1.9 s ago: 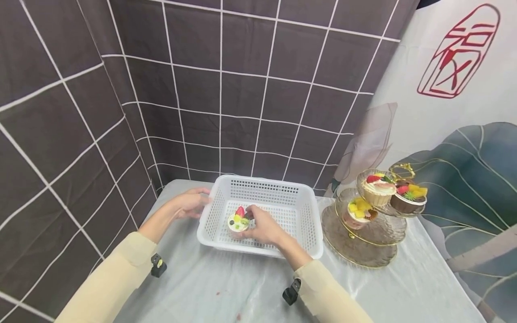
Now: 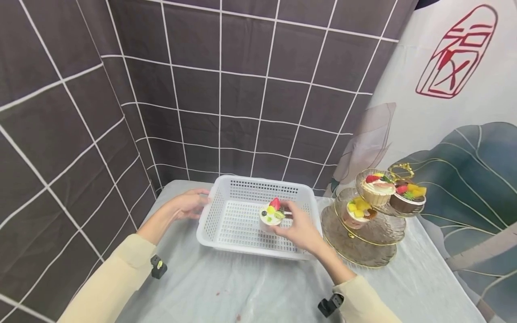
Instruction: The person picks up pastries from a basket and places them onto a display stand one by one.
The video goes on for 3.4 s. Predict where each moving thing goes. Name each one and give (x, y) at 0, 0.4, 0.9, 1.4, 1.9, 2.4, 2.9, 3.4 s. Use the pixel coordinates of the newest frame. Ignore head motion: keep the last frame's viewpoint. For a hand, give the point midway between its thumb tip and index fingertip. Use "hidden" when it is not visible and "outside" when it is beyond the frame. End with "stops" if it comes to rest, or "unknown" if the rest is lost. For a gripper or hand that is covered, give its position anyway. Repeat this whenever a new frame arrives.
white-topped fruit cupcake with strawberry: (271, 218) (292, 217) (318, 218) (340, 231) (369, 237) (393, 238) (399, 233) (393, 226)
right hand: (276, 217) (300, 218) (327, 220) (352, 231) (381, 237) (405, 238) (412, 232) (406, 224)

